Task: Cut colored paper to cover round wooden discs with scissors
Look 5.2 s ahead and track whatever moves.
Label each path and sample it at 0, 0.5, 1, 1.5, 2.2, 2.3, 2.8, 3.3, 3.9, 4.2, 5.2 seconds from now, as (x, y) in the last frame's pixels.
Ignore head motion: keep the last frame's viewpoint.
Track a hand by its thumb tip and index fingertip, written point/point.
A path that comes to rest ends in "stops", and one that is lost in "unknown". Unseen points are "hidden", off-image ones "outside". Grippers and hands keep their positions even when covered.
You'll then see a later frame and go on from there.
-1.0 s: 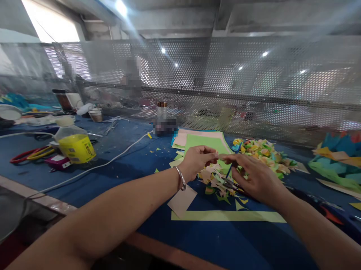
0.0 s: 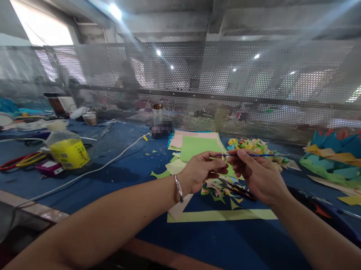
thin blue stick tool: (251, 155) (250, 156) (251, 157) (250, 160) (248, 165) (248, 165) (245, 167) (244, 169) (245, 170) (247, 173) (248, 173)
small paper flower piece: (223, 158) (223, 163) (222, 166) (225, 164) (221, 169) (221, 169) (221, 173) (219, 175) (219, 176) (219, 176) (219, 173)
left hand: (230, 163)/(223, 157) (219, 149)/(223, 158) (228, 160)/(222, 165) (228, 167)/(226, 176) (225, 170)/(222, 172) (223, 170)/(221, 172) (226, 176)/(220, 174) (224, 172)/(217, 175) (221, 180)/(218, 174) (222, 181)/(218, 173) (222, 175)/(215, 161)
right hand: (238, 151)/(231, 155) (236, 153)/(229, 158) (234, 156)/(227, 162) (233, 159)/(228, 166) (232, 163)/(234, 176) (231, 163)/(234, 176) (229, 166)/(232, 178) (228, 170)/(233, 181) (229, 173)/(230, 181) (228, 173)/(232, 184) (228, 173)/(229, 179)

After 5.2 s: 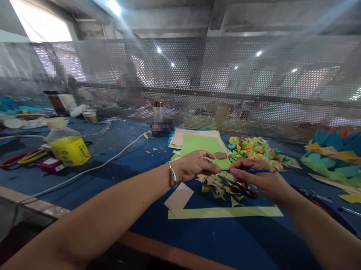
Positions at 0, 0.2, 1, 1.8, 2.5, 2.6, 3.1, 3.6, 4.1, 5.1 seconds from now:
thin blue stick tool: (248, 171) (248, 169) (251, 167) (259, 164) (260, 163) (261, 162) (258, 163) (258, 163) (254, 166) (258, 172)
small paper flower piece: (219, 170) (220, 167) (222, 163) (218, 160) (221, 158) (223, 157) (221, 156) (221, 156) (223, 159) (207, 151)
left hand: (222, 173)/(215, 159) (224, 169)/(213, 155) (224, 162)/(212, 150) (221, 159)/(211, 145) (223, 163)/(217, 147) (225, 162)/(219, 147) (224, 158)/(221, 160) (224, 160)/(219, 159) (226, 163)/(221, 160) (209, 151)/(207, 148)
right hand: (229, 171)/(230, 176) (229, 168)/(229, 173) (233, 162)/(235, 171) (239, 158)/(242, 169) (240, 158)/(240, 168) (241, 157)/(239, 166) (239, 157)/(239, 168) (238, 157)/(238, 169) (234, 159)/(237, 173) (232, 166)/(235, 174)

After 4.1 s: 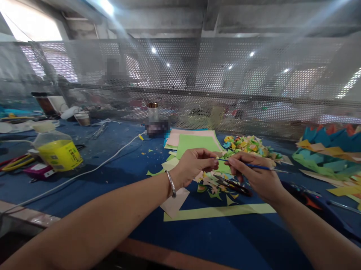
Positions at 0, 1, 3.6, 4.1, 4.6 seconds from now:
thin blue stick tool: (247, 165) (251, 171) (233, 195) stops
blue hot glue gun: (312, 200) (312, 200) hidden hidden (300, 192)
small paper flower piece: (217, 159) (202, 152) (214, 161) (216, 161) (217, 168)
left hand: (221, 162)/(216, 160) (204, 151)/(202, 149) (211, 164)/(211, 161) (212, 160)/(215, 159) (213, 172)/(224, 164)

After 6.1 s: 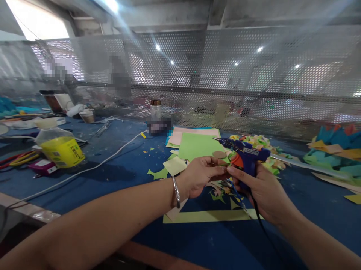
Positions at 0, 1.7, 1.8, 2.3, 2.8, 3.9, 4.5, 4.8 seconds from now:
blue hot glue gun: (246, 154) (265, 182) (269, 182) stops
left hand: (228, 169)/(225, 165) (226, 167)/(224, 165) (228, 168)/(225, 166) (228, 167)/(223, 165) (228, 174)/(227, 168) (233, 176)/(234, 168) (232, 175)/(232, 168) (231, 175)/(233, 171)
right hand: (226, 169)/(234, 167) (263, 179)/(280, 190) (254, 176)/(265, 185) (226, 171)/(226, 172) (227, 171)/(227, 174) (232, 171)/(229, 175) (232, 172)/(230, 176) (232, 175)/(232, 180)

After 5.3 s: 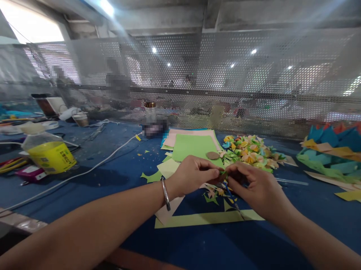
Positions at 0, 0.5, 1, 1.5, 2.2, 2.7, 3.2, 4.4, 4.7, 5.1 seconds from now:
small paper flower piece: (223, 173) (222, 178) (219, 177) (216, 185) (222, 173) (224, 176) (222, 178) (224, 181) stops
left hand: (221, 174)/(224, 177) (217, 181)/(218, 180) (219, 177)/(215, 172) (221, 185)/(215, 183) (217, 173)/(218, 170) (222, 177)/(219, 171) (214, 176)/(220, 181) (223, 185)/(219, 182) (223, 185)/(220, 181) (220, 184)/(220, 183)
right hand: (226, 177)/(224, 180) (224, 181)/(222, 181) (224, 185)/(222, 185) (220, 194)/(218, 191) (227, 183)/(224, 178) (225, 181)/(223, 179) (224, 183)/(223, 181) stops

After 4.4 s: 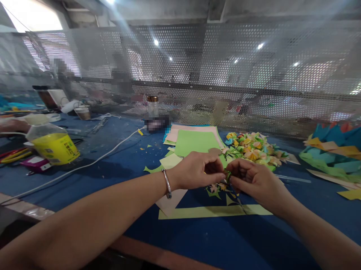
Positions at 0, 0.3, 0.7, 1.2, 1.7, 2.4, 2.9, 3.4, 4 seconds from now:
small paper flower piece: (227, 175) (227, 176) (227, 176) (226, 176) (226, 175) (224, 176) (224, 174) (223, 173) (220, 174)
left hand: (226, 179)/(222, 176) (226, 180)/(223, 176) (223, 179)/(223, 178) (222, 178)/(221, 178) (220, 180)/(221, 178) (217, 180)/(216, 179) (219, 179)/(218, 178) (219, 177)/(216, 176) (216, 178)/(213, 177)

